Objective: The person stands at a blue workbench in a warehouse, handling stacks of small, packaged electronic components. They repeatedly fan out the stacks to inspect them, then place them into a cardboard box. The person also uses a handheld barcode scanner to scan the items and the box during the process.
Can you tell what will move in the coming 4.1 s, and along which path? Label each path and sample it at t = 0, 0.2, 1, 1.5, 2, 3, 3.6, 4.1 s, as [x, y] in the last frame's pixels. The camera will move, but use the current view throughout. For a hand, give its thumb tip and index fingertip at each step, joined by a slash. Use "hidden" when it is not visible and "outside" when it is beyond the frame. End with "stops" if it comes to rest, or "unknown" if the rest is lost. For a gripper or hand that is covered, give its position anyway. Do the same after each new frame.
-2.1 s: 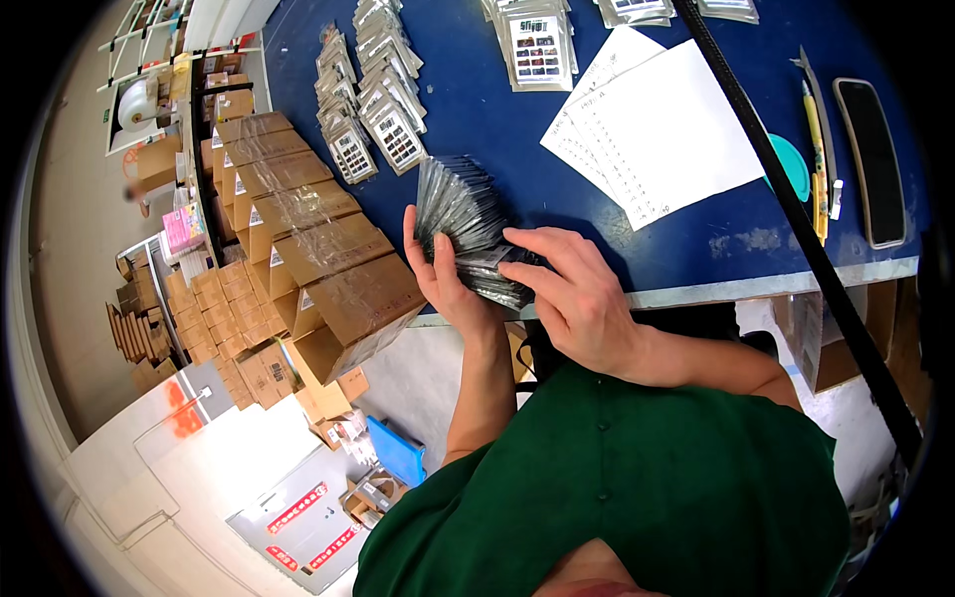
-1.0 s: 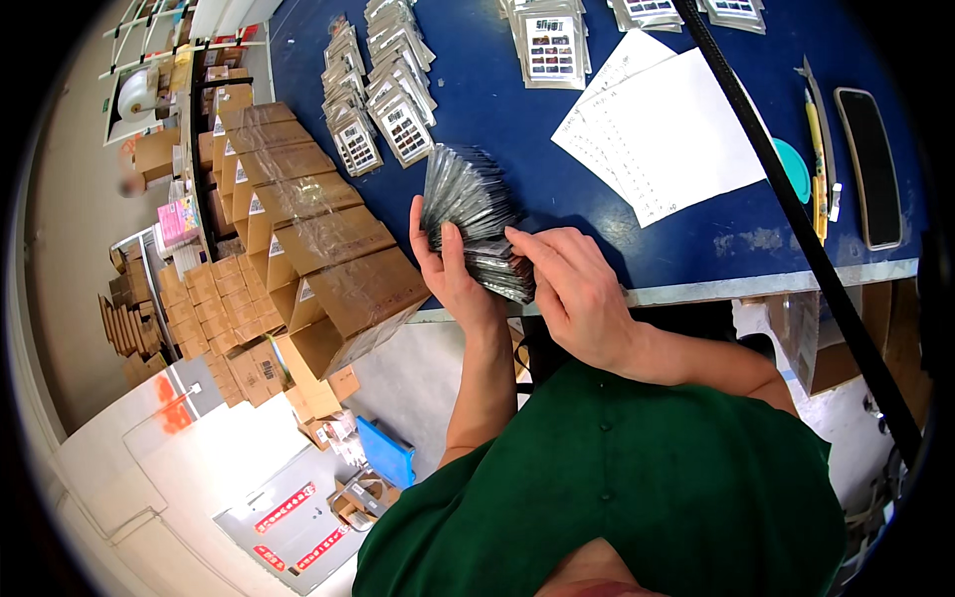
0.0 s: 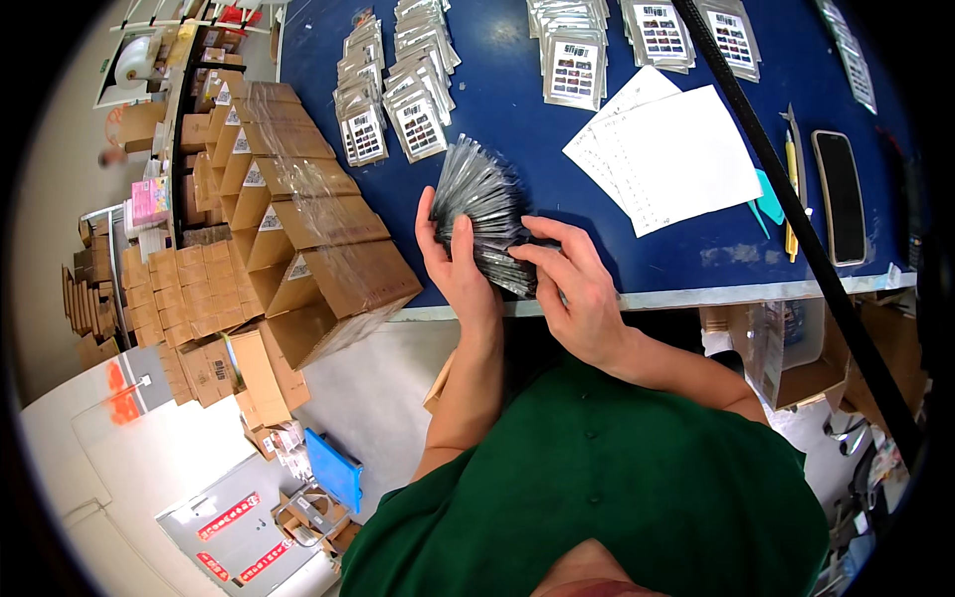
right hand: [542, 273]/[524, 250] [545, 271]/[525, 250] [551, 265]/[529, 236] [548, 271]/[526, 239] [547, 270]/[524, 242] [546, 260]/[526, 227] [556, 251]/[531, 215] [557, 237]/[530, 197]

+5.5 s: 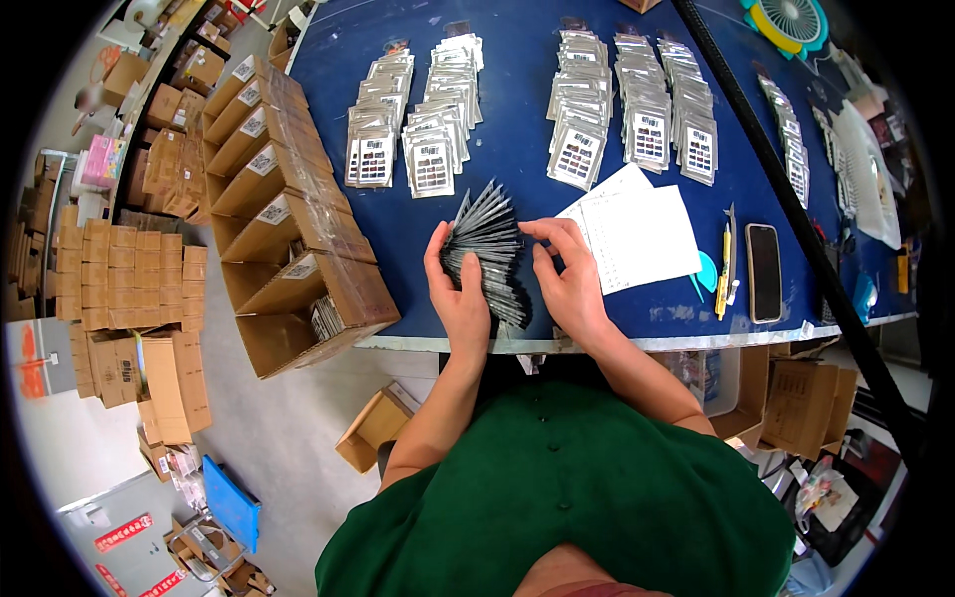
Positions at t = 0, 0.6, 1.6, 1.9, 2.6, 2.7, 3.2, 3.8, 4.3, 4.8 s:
stack of small silver packets: [486, 251] [486, 251] [489, 257] [489, 257] [490, 265] [490, 271] [484, 270] [487, 265] [490, 306] [342, 246]
left hand: [469, 253]/[445, 225] [471, 253]/[447, 223] [472, 255]/[449, 225] [475, 255]/[448, 224] [445, 223]/[432, 208] [437, 223]/[436, 205] [448, 241]/[457, 231] [504, 277]/[452, 225] [508, 324]/[458, 262] [346, 290]/[321, 215]
right hand: [540, 249]/[528, 228] [539, 247]/[523, 229] [535, 230]/[524, 222] [533, 229]/[524, 211] [499, 265]/[483, 216] [499, 313]/[477, 224] [489, 296]/[479, 231] [505, 277]/[498, 244] [518, 307]/[500, 282] [387, 261]/[345, 205]

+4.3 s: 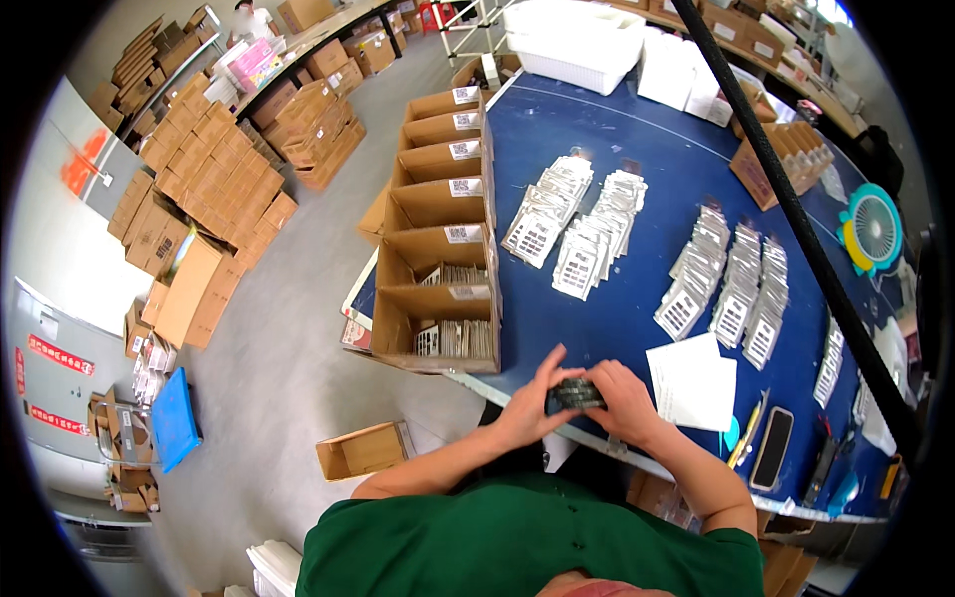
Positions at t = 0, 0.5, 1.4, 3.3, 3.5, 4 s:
stack of small silver packets: [575, 396] [553, 308] [442, 193] hidden hidden [448, 204]
black handheld barcode scanner: [821, 469] [821, 469] [821, 469] [806, 487] [830, 464] [665, 176]
left hand: [577, 416]/[566, 353] [524, 330]/[547, 271] [429, 189]/[439, 186] [555, 282]/[572, 272] [544, 279]/[560, 269] [448, 228]/[464, 216]
right hand: [589, 407]/[589, 381] [558, 326]/[559, 273] [591, 301]/[597, 279] [818, 475]/[807, 476] [847, 462]/[829, 451] [688, 239]/[630, 211]

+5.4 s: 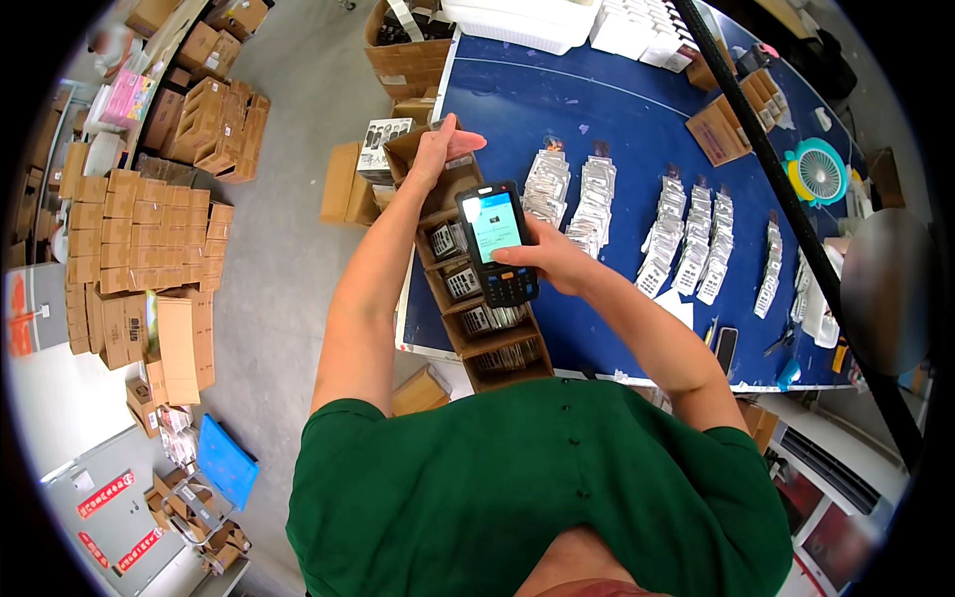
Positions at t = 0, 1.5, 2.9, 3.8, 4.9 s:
stack of small silver packets: [546, 185] [518, 206] [508, 231] [594, 304] [591, 302]
black handheld barcode scanner: [498, 243] [754, 357] [759, 348] stops
left hand: [450, 114]/[478, 139] [523, 267]/[502, 249] [538, 242]/[499, 234] [599, 338]/[592, 305] [599, 303]/[590, 278]
right hand: [494, 254]/[487, 228] [768, 338]/[756, 336] [530, 237]/[514, 211] [606, 344]/[627, 301] [590, 336]/[605, 311]

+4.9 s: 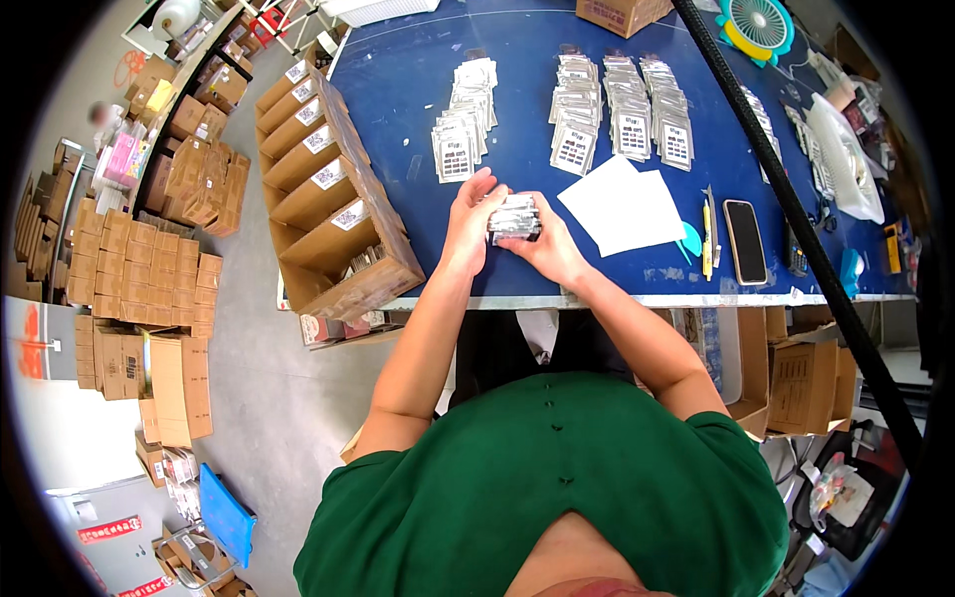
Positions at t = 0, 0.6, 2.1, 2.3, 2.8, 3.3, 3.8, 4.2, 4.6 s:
stack of small silver packets: [513, 219] [510, 228] [506, 224] [492, 221] [512, 227] [515, 236] [511, 229] [507, 235] [509, 237]
left hand: [492, 185]/[484, 171] [488, 209]/[476, 186] [486, 208]/[472, 190] [473, 212]/[472, 194] [477, 216]/[478, 197] [478, 214]/[469, 200] [491, 216]/[473, 196] [497, 228]/[469, 203] [497, 232]/[468, 204]
right hand: [501, 242]/[510, 199] [520, 253]/[509, 206] [530, 193]/[525, 172] [499, 226]/[500, 177] [533, 193]/[529, 162] [543, 182]/[511, 181] [545, 195]/[526, 179] [575, 247]/[565, 231] [549, 287]/[549, 266]

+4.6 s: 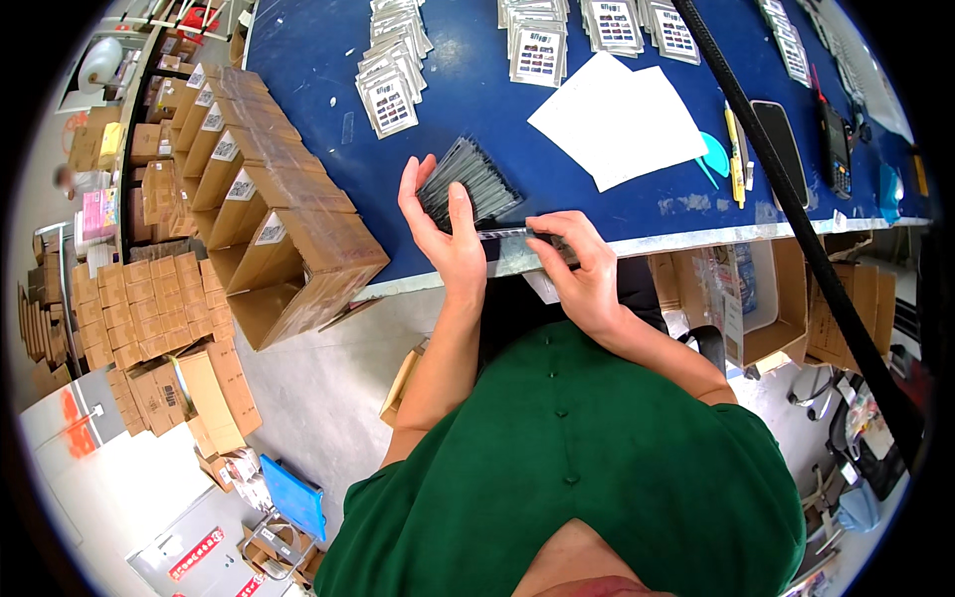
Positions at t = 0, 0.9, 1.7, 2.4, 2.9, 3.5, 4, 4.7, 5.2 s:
right hand: [538, 240]/[534, 215] [530, 241]/[534, 231] [527, 249]/[532, 202] [525, 245]/[529, 229] [526, 247]/[529, 203] [522, 242]/[522, 192] [521, 240]/[528, 218] [517, 244]/[526, 232] [518, 243]/[519, 189]

